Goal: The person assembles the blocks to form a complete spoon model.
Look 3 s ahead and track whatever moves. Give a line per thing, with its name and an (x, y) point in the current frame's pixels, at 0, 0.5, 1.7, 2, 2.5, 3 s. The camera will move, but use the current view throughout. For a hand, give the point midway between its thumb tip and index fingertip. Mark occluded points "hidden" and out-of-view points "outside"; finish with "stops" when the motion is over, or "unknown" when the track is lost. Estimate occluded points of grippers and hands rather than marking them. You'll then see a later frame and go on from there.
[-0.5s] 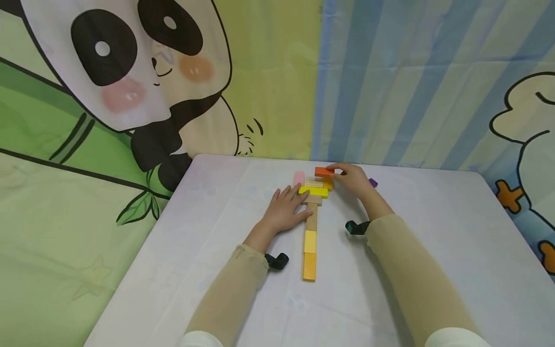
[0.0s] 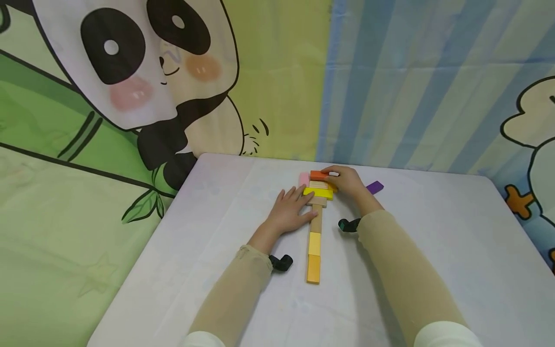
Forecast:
purple rectangular block: (374, 188) (374, 188) (373, 189) (371, 188) (355, 173) (325, 170)
right hand: (321, 175) (321, 178) (375, 185) (374, 185) (357, 173) (328, 168)

